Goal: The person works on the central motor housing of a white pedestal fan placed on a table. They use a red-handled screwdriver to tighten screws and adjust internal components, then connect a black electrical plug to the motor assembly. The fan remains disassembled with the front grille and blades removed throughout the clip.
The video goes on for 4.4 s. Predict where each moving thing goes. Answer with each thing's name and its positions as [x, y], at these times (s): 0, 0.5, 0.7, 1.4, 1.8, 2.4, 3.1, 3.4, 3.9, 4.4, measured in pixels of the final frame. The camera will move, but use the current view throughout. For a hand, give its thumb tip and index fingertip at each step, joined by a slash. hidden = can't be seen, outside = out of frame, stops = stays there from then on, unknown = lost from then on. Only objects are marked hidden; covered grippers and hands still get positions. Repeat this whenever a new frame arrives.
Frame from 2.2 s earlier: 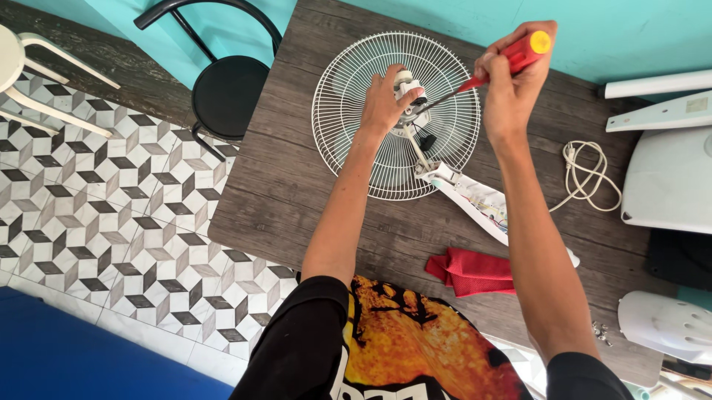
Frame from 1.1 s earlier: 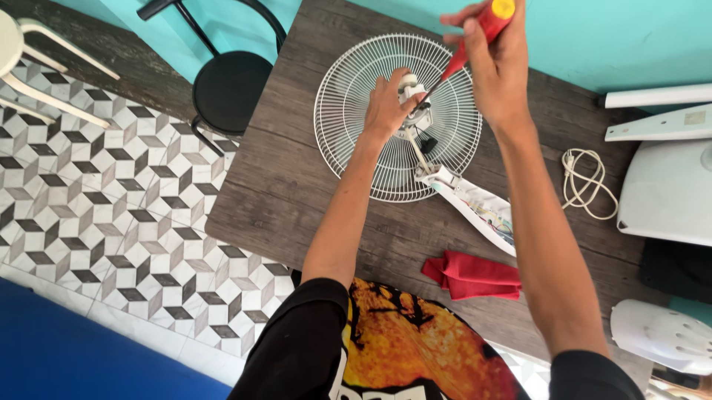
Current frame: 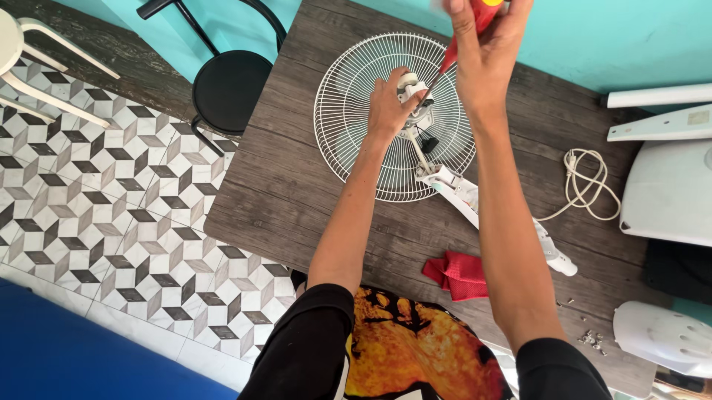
red-handled screwdriver: [453, 51] [444, 56] [459, 65] [458, 34] [480, 51] [475, 25] [471, 38] [474, 15] [468, 51] [519, 65]
left hand: [427, 93]/[408, 71] [426, 96]/[406, 74] [416, 97]/[411, 71] [416, 126]/[407, 79] [416, 132]/[405, 84] [417, 130]/[409, 83] [416, 127]/[409, 82] [415, 128]/[410, 81] [410, 137]/[404, 86] [424, 117]/[429, 65]
right hand: [460, 4]/outside [446, 12]/outside [465, 22]/[478, 6] [475, 15]/[497, 6] [508, 24]/[559, 5] outside outside outside [492, 44]/[524, 28] [543, 84]/[564, 49]

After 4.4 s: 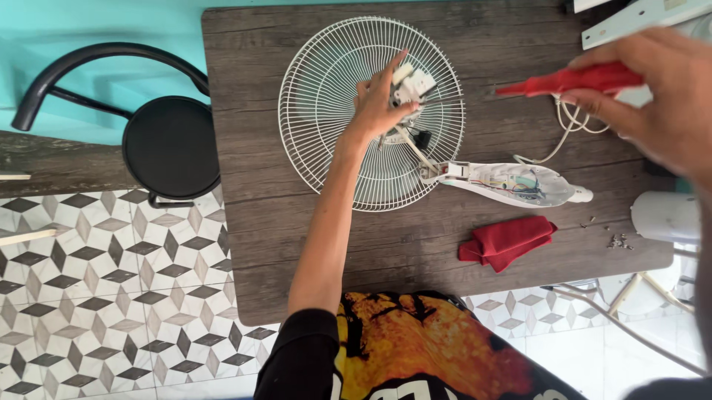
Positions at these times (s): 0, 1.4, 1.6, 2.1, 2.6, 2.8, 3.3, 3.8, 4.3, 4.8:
red-handled screwdriver: [540, 86] [575, 60] [566, 59] [554, 84] [541, 118] [533, 114] [521, 87] [509, 75] [493, 55] [484, 43]
left hand: [418, 114]/[403, 55] [431, 111]/[426, 46] [422, 117]/[416, 51] [421, 118]/[391, 64] [409, 107]/[386, 76] [399, 100]/[388, 78] [393, 96]/[390, 78] [392, 95]/[389, 77] [406, 104]/[389, 57] [419, 106]/[424, 73]
right hand: [574, 104]/[591, 64] [599, 51]/[612, 42] [600, 48]/[612, 41] [614, 62]/[622, 70] [542, 116]/[546, 111] [537, 103]/[541, 100] [616, 53]/[588, 79] [597, 36]/[573, 62] outside/[532, 13] outside

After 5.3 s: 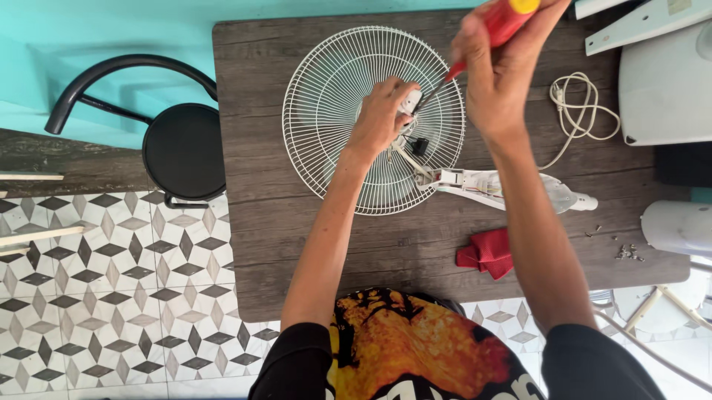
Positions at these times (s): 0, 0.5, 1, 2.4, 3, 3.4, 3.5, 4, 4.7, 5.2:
red-handled screwdriver: [461, 64] [467, 78] [468, 87] [478, 112] [501, 119] [593, 233] [543, 253] [475, 223] [453, 205] [453, 205]
black wired plug (capacitor): [419, 146] [419, 146] [419, 146] [419, 146] [419, 146] [419, 146] [419, 146] [419, 146] [419, 146] [445, 132]
left hand: [412, 119]/[418, 90] [410, 120]/[417, 90] [410, 119]/[416, 91] [406, 117]/[413, 87] [408, 119]/[414, 85] [405, 127]/[390, 76] [401, 130]/[372, 86] [383, 277]/[378, 259] [417, 163]/[402, 153] [411, 174]/[402, 161]
right hand: [473, 23]/outside [472, 36]/[507, 13] [495, 38]/[519, 6] [489, 80]/[539, 56] [538, 86]/[564, 76] [651, 238]/[642, 233] [588, 249]/[583, 247] [498, 213]/[505, 210] [482, 166]/[482, 161] [443, 141]/[453, 131]

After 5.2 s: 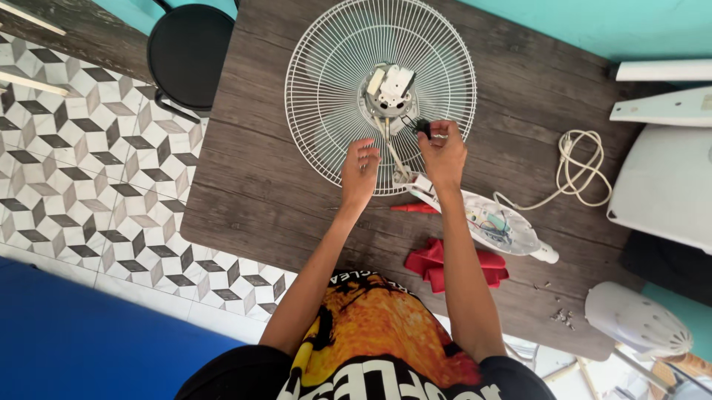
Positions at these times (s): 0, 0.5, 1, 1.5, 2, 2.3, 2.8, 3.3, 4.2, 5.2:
black wired plug (capacitor): [424, 128] [409, 123] [396, 127] [397, 112] [423, 109] [432, 122] [444, 126] [445, 101] [397, 106] [397, 104]
left hand: [377, 157]/[373, 141] [396, 127]/[398, 119] [388, 126]/[386, 116] [379, 131]/[381, 107] [382, 106]/[361, 86] [389, 96]/[364, 71] [386, 96]/[373, 72] [386, 97]/[374, 74] [387, 100]/[372, 77] [380, 95]/[372, 81]
right hand: [418, 136]/[432, 130] [404, 133]/[418, 117] [390, 138]/[401, 125] [392, 127]/[403, 111] [427, 117]/[418, 117] [427, 119]/[425, 118] [429, 119]/[435, 120] [427, 98]/[442, 89] [376, 112]/[410, 93] [384, 115]/[405, 97]

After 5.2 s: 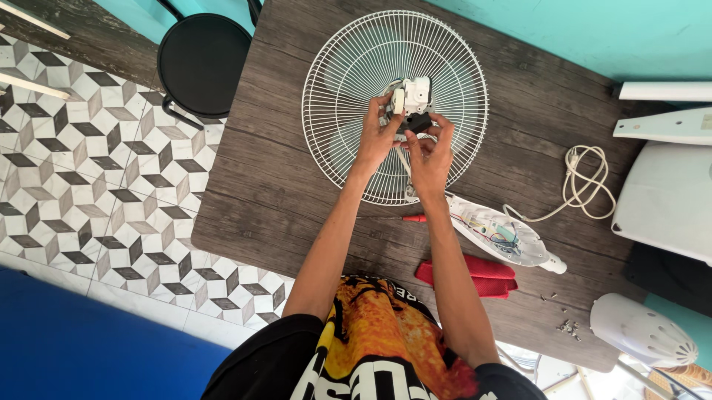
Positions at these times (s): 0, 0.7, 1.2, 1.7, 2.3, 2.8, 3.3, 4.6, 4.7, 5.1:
black wired plug (capacitor): [419, 122] [432, 118] [461, 123] [449, 117] [436, 118] [447, 119] [447, 140] [423, 154] [416, 153] [388, 145]
left hand: [402, 112]/[393, 98] [406, 116]/[392, 102] [406, 113]/[390, 103] [408, 115]/[392, 104] [407, 115]/[392, 104] [395, 106]/[396, 90] [387, 92]/[392, 81] [380, 111]/[384, 112] [384, 124]/[385, 116] [380, 126]/[380, 119]
right hand: [407, 132]/[429, 116] [418, 126]/[441, 108] [447, 130]/[463, 109] [436, 124]/[446, 105] [425, 130]/[442, 108] [440, 130]/[453, 111] [441, 144]/[443, 128] [412, 155]/[413, 146] stops

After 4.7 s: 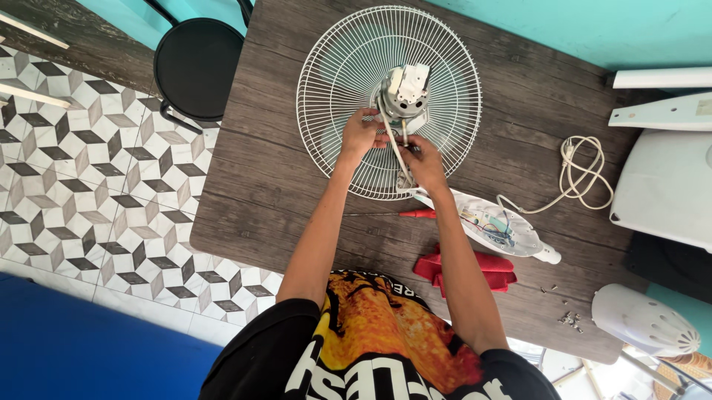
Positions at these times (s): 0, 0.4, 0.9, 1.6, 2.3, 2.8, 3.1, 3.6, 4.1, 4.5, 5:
black wired plug (capacitor): [409, 146] [381, 139] [335, 107] [391, 152] [412, 135] [427, 124] [424, 103] [444, 89] [439, 104] [436, 103] [418, 127]
left hand: [377, 118]/[378, 111] [372, 121]/[373, 114] [344, 97]/[351, 98] [377, 116]/[384, 111] [376, 109]/[380, 103] [394, 91]/[394, 68] [394, 91]/[395, 69] [409, 100]/[406, 74] [411, 95]/[406, 79] [412, 96]/[401, 80] [411, 93]/[399, 79]
right hand: [401, 148]/[402, 138] [402, 144]/[401, 140] [421, 134]/[411, 142] [398, 147]/[396, 144] [411, 140]/[414, 125] [437, 114]/[427, 118] [437, 97]/[432, 98] [437, 93]/[450, 87] [427, 99]/[433, 95] [421, 98]/[427, 103] [414, 120]/[424, 115]

